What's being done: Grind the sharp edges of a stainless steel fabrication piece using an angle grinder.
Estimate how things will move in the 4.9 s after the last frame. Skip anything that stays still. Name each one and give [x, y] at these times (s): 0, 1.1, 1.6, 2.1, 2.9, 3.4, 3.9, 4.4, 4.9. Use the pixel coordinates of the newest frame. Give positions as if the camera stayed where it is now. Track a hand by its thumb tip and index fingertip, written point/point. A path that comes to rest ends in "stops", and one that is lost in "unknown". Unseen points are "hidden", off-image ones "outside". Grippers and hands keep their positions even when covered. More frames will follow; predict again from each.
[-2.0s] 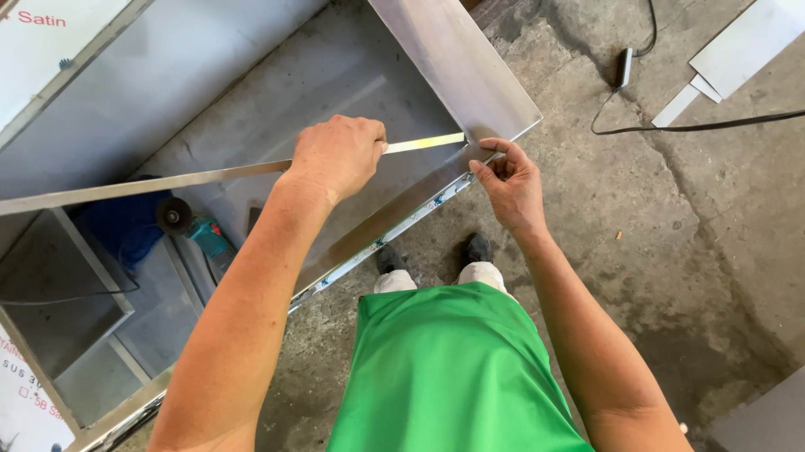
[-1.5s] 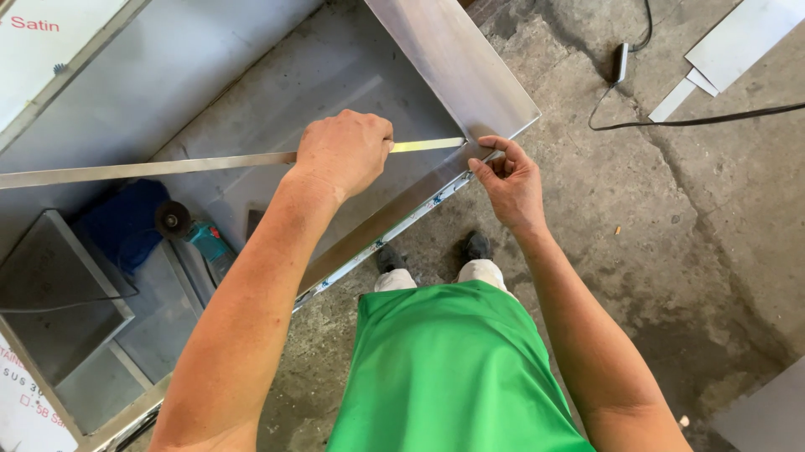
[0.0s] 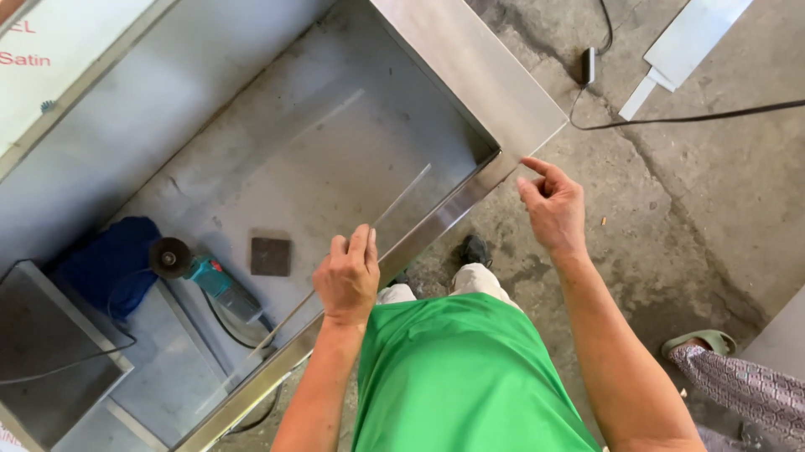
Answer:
long thin steel strip: [314, 291] [376, 256] [382, 257] [383, 260] [362, 266] [365, 251] [381, 256] [390, 275] [384, 265]
left hand: [374, 234]/[368, 228] [432, 210]/[425, 206] [433, 210]/[427, 207] [439, 213]/[433, 208] [438, 215]/[432, 206] [454, 197]/[438, 193] [460, 195]/[446, 200] stops
right hand: [518, 181]/[520, 160] [536, 177]/[531, 174] [528, 174]/[523, 170] [522, 158]/[525, 152] [499, 163]/[496, 151] [505, 160]/[502, 154] [522, 137]/[516, 125] [516, 150]/[510, 140] [514, 149]/[510, 137]

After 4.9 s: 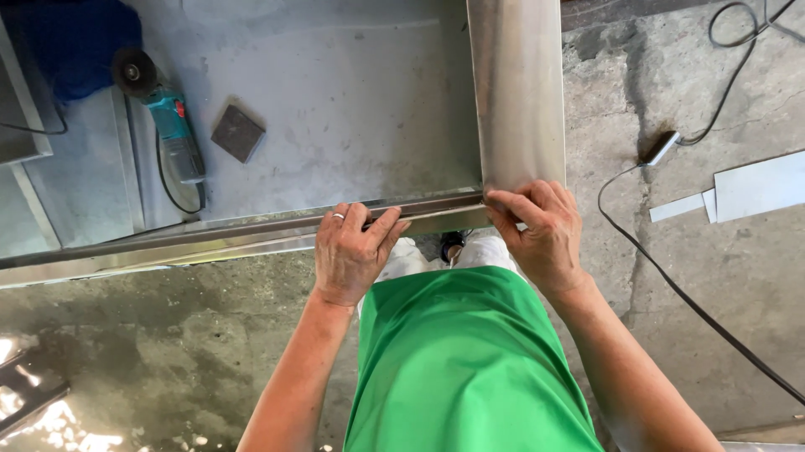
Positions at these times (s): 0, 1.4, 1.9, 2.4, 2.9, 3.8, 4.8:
long thin steel strip: [289, 240] [562, 104] [555, 64] outside hidden hidden hidden
teal corded angle grinder: [166, 114] [166, 114] [166, 114] [166, 114] [166, 114] [202, 94] [189, 119]
left hand: [406, 224]/[395, 209] [469, 212]/[470, 201] [475, 218]/[476, 202] [302, 230]/[292, 246] [42, 225]/[38, 240] [63, 213]/[81, 237] [80, 301]/[94, 313]
right hand: [490, 211]/[493, 197] [485, 192]/[489, 186] [515, 184]/[523, 180] [600, 136]/[609, 127] [524, 112]/[535, 104] [202, 128]/[220, 120] [236, 157]/[245, 135]

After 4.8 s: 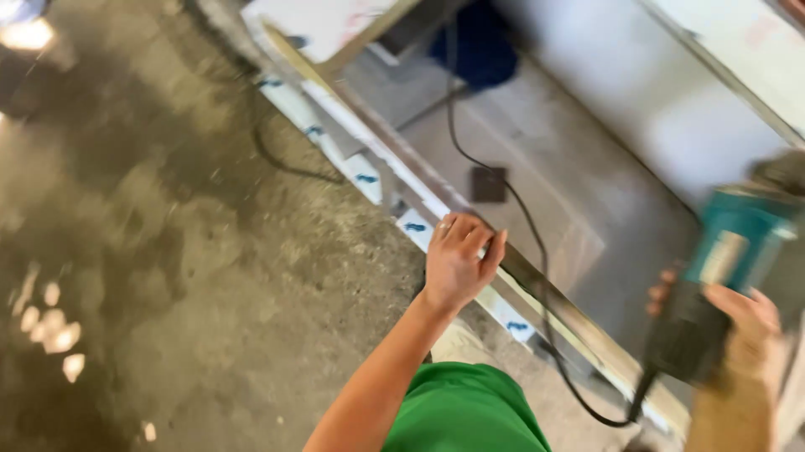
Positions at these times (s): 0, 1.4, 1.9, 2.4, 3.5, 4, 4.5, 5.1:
teal corded angle grinder: [729, 257] [459, 136] hidden hidden [499, 150] stops
left hand: [502, 232]/[487, 242] [427, 155]/[426, 121] unknown
right hand: [709, 290]/[691, 273] [576, 285]/[583, 309] [571, 290]/[581, 304] [574, 291]/[588, 304] [581, 298]/[578, 315] [581, 290]/[580, 306] [454, 327]/[460, 345] [351, 359]/[336, 360]

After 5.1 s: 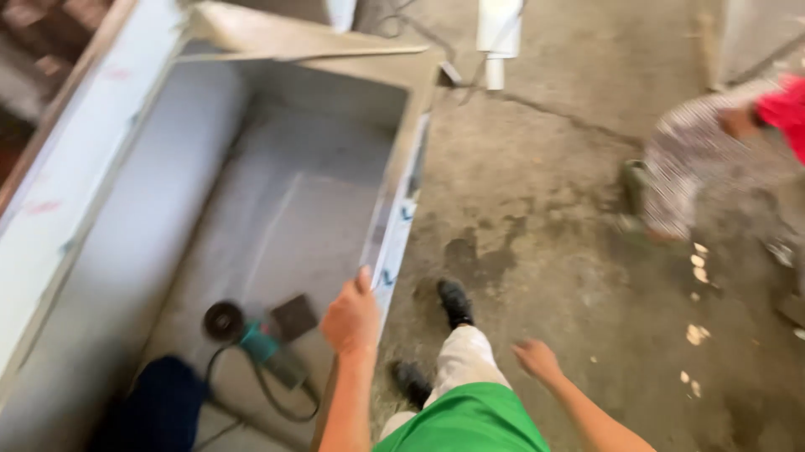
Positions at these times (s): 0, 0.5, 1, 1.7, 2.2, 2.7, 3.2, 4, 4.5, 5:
left hand: [367, 270]/[362, 292] [358, 277]/[354, 299] [354, 284]/[349, 313] [354, 265]/[337, 286] [456, 339]/[443, 324] outside [380, 344]/[356, 327] [356, 313]/[328, 317] [338, 322]/[332, 332] [202, 434]/outside
right hand: [514, 347]/[522, 359] [464, 268]/[468, 266] [530, 257]/[536, 266] [546, 436]/outside outside outside outside [584, 416]/[591, 431] [408, 148]/[406, 137] [362, 198]/[376, 198]

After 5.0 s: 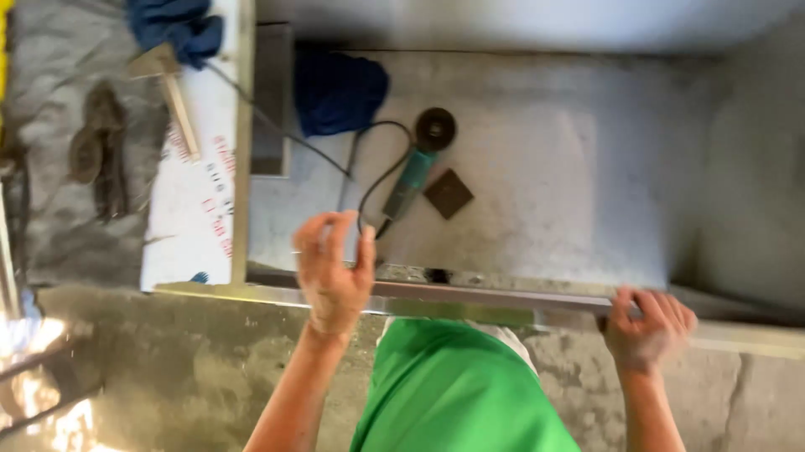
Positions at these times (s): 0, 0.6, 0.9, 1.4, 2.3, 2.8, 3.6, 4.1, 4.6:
teal corded angle grinder: [418, 167] [418, 167] [408, 173] [418, 161] [635, 192] [765, 266] outside outside outside
left hand: [369, 229]/[351, 212] [367, 145]/[352, 143] [403, 214]/[388, 204] [416, 203]/[404, 205] [617, 329]/[596, 291] [691, 363]/[683, 320] outside outside outside
right hand: [625, 287]/[626, 302] [623, 288]/[619, 296] [623, 286]/[623, 285] [616, 291]/[623, 289] outside outside/[802, 301] outside outside outside

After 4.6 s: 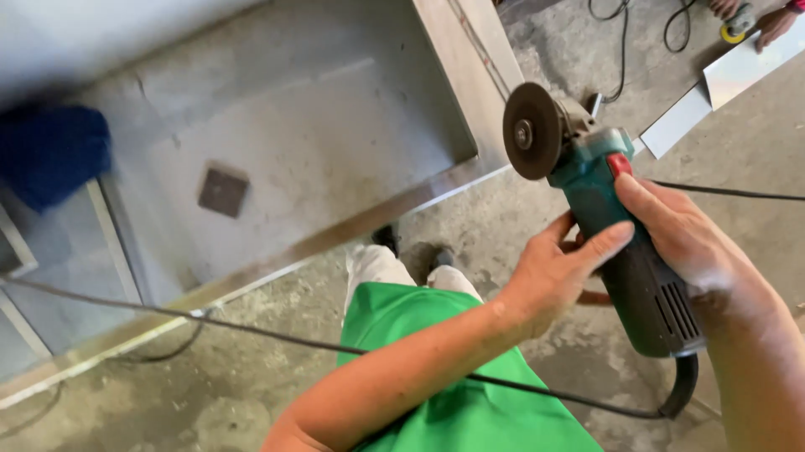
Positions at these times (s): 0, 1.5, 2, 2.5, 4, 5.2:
teal corded angle grinder: [604, 207] [584, 193] [586, 191] [587, 193] [583, 190] [576, 190]
left hand: [619, 231]/[608, 212] [595, 181]/[610, 203] [599, 185]/[612, 206] [599, 185]/[611, 207] [598, 189]/[603, 206] [590, 184]/[595, 203]
right hand: [626, 180]/[592, 200] [575, 159]/[578, 198] [578, 161]/[579, 202] [578, 161]/[577, 202] [580, 158]/[573, 196] [573, 156]/[566, 194]

